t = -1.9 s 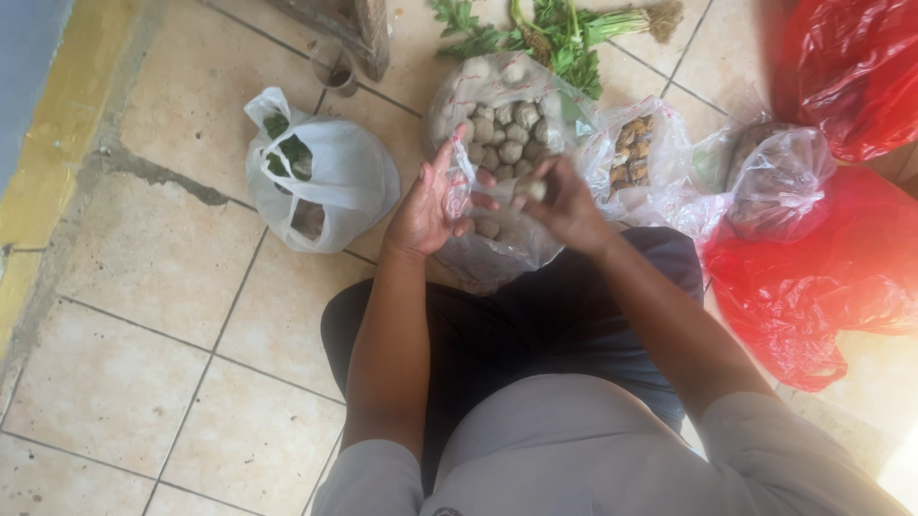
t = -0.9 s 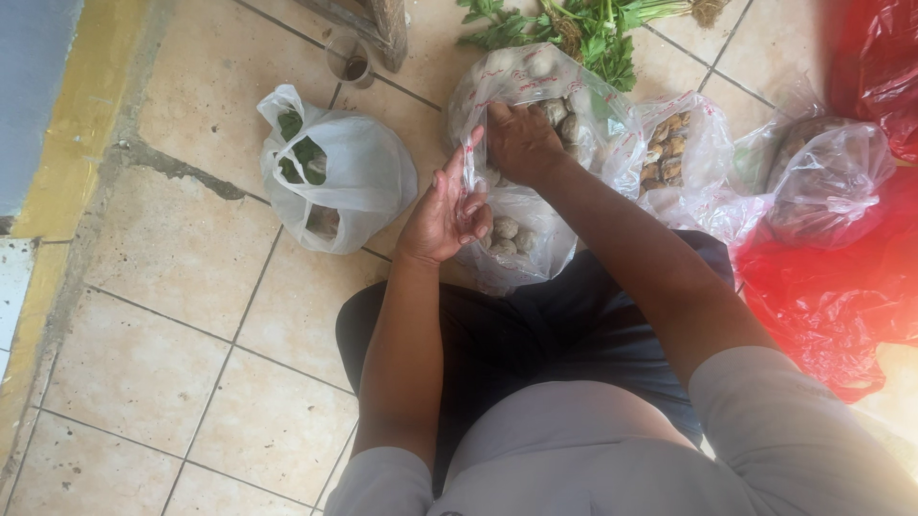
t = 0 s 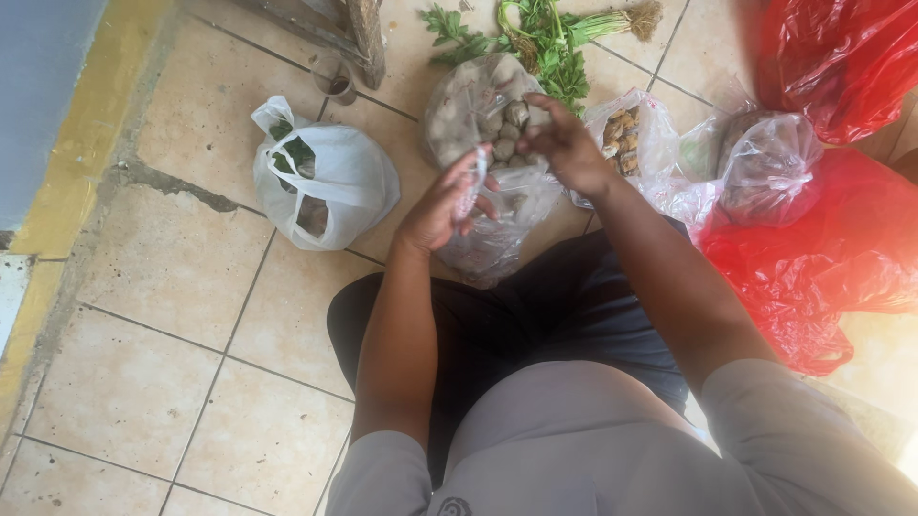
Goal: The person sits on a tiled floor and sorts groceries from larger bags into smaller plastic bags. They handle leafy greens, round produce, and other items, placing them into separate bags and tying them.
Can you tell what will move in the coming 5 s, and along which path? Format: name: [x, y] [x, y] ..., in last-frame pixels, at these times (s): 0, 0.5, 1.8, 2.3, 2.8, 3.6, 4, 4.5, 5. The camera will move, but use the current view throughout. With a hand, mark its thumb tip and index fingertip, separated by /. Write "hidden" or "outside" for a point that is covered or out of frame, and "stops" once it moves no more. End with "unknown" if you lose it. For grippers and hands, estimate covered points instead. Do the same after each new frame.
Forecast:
small clear plastic bag: [495, 226] [479, 229] [593, 189] [593, 189] [581, 203] [546, 255] [500, 268] [497, 252] [501, 238]
large clear bag of meatballs: [488, 115] [474, 107] [446, 113] stops
clear bag of fried tofu pieces: [625, 140] [625, 140] [590, 131] [565, 156] [556, 161] stops
left hand: [463, 175]/[484, 147] [424, 163]/[443, 136] [568, 164]/[521, 150] [516, 148]/[513, 150] [497, 200]/[485, 185] [443, 235]/[442, 190] [442, 310]/[421, 242] [468, 304]/[429, 234] [474, 292]/[450, 231]
right hand: [532, 137]/[528, 96] [469, 7]/[469, 26] [598, 158]/[616, 129] [643, 153]/[650, 141] [565, 163]/[570, 135] [506, 234]/[501, 216] [533, 246]/[530, 238] [530, 235]/[535, 227] [529, 235]/[533, 218]

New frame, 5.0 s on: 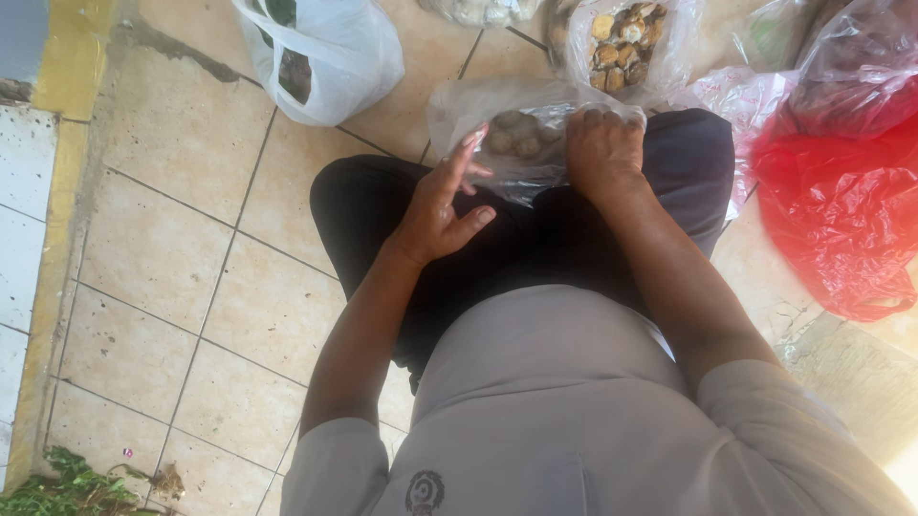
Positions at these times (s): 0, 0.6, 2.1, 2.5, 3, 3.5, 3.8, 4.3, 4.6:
left hand: [489, 206]/[462, 128] [470, 191]/[460, 124] [472, 190]/[463, 131] [469, 192]/[463, 130] [483, 212]/[494, 144] [490, 217]/[502, 152] [483, 210]/[480, 142] [478, 201]/[460, 139] [469, 188]/[436, 128]
right hand: [576, 142]/[584, 121] [580, 147]/[597, 130] [522, 126]/[531, 111] [513, 142]/[521, 119] [571, 152]/[570, 131] [551, 138]/[555, 123] [557, 162]/[525, 147] [554, 163]/[534, 157] [550, 160]/[535, 151]

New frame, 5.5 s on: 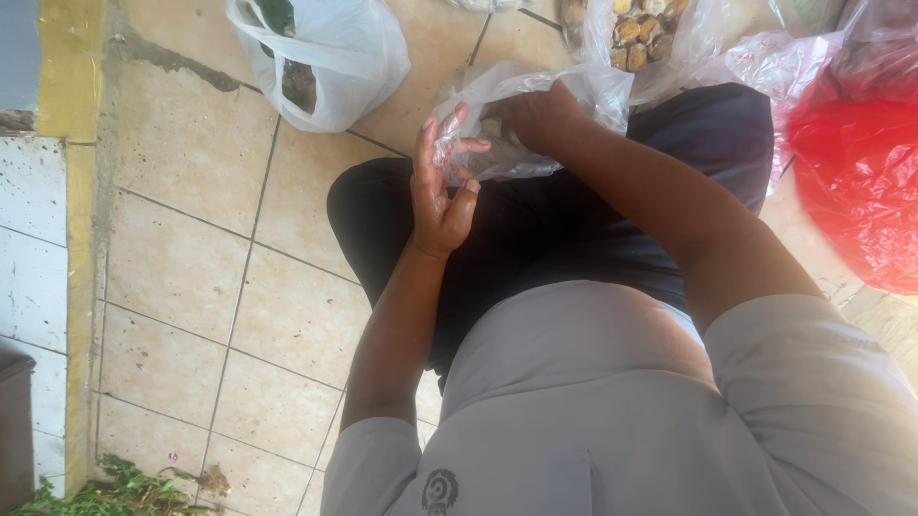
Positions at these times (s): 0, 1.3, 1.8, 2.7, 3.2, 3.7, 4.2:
small clear plastic bag: [516, 120] [515, 97] [514, 115] [515, 115] [489, 135] [475, 97] [476, 117]
left hand: [469, 179]/[427, 114] [480, 167]/[451, 103] [477, 166]/[444, 102] [478, 143]/[454, 71] [443, 177]/[439, 160] [506, 156]/[509, 134] [505, 170]/[510, 143]
right hand: [516, 129]/[497, 111] [477, 119]/[466, 102] [531, 138]/[506, 115] [572, 109]/[559, 97] [598, 145]/[581, 127] [505, 181]/[508, 168] [535, 109]/[544, 71]

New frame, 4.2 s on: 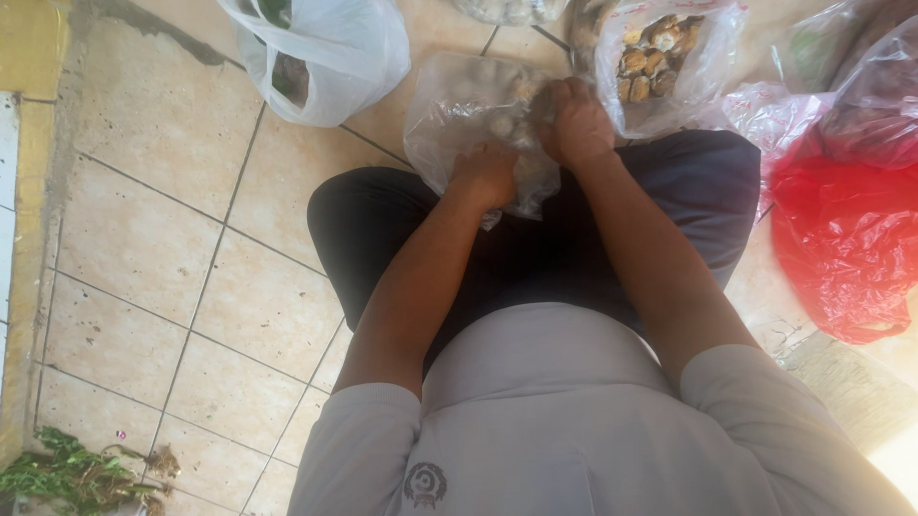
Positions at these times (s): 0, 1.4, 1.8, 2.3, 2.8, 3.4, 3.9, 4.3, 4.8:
small clear plastic bag: [480, 126] [474, 123] [486, 123] [512, 144] [525, 192] [529, 167] [532, 138] [542, 147] [552, 154]
left hand: [503, 186]/[511, 157] [533, 187]/[529, 135] [536, 182]/[529, 154] [490, 215]/[489, 212] [492, 230]/[494, 215] [470, 221]/[470, 161] [483, 208]/[488, 144] [477, 216]/[493, 158] [481, 227]/[498, 180]
right hand: [542, 127]/[556, 90] [515, 113]/[507, 68] [505, 117]/[486, 94] [542, 230]/[534, 213] [605, 251]/[600, 233] [586, 181]/[600, 111] [533, 130]/[529, 112] [601, 159]/[598, 147] [607, 154]/[608, 148]

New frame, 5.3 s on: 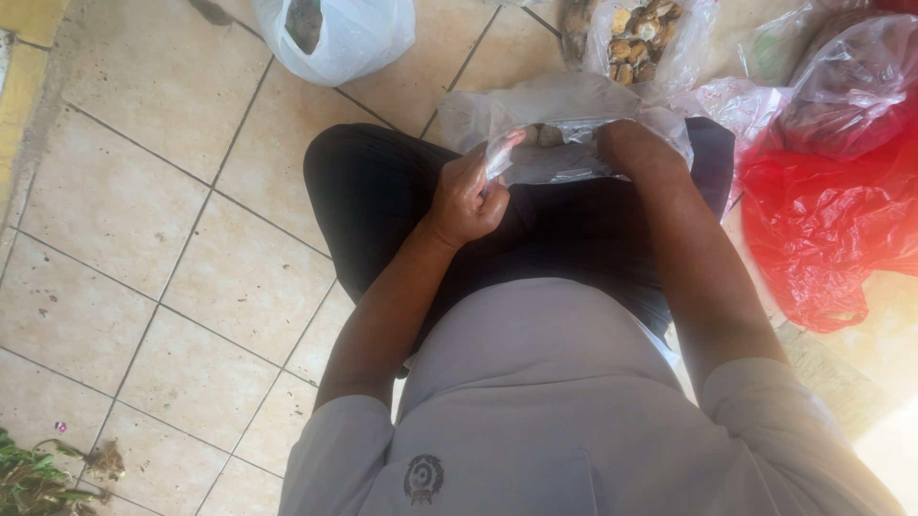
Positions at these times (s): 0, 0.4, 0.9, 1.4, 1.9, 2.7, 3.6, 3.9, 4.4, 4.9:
small clear plastic bag: [556, 132] [561, 136] [590, 157] [605, 154] [593, 154] [590, 147] [593, 152] [578, 153] [587, 142] [592, 140]
left hand: [493, 179]/[516, 131] [501, 169]/[515, 114] [524, 184]/[546, 131] [526, 180]/[548, 126] [526, 185]/[548, 129] [519, 178]/[541, 122] [524, 181]/[545, 128] [514, 179]/[532, 123] [528, 175]/[550, 115] [523, 181]/[539, 122]
right hand: [612, 146]/[613, 147] [560, 145]/[563, 144] [648, 125]/[652, 115] [689, 46]/[695, 30] [646, 142]/[645, 122] [641, 63]/[651, 49] [645, 77]/[649, 68] [633, 81]/[646, 67] [633, 142]/[642, 116] [653, 108]/[659, 89]

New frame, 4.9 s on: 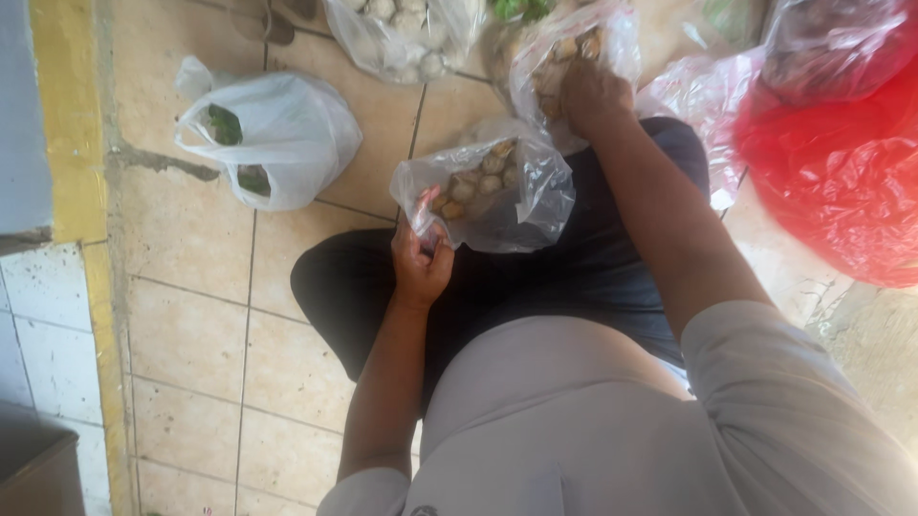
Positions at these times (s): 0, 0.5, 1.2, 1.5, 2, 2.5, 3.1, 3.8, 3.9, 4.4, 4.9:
small clear plastic bag: [485, 186] [483, 194] [478, 194] [479, 198] [483, 192] [479, 195] [481, 198] [477, 196] [476, 196] [453, 205] [482, 187]
right hand: [574, 108]/[575, 87] [548, 133]/[567, 99] [546, 108]/[551, 99] [552, 78]/[569, 71] [551, 91]/[553, 84] [562, 90]/[568, 73] [531, 134]/[535, 125] [543, 91]/[558, 76] [558, 82]/[576, 62] [509, 189]/[502, 183] [560, 96]/[558, 89]

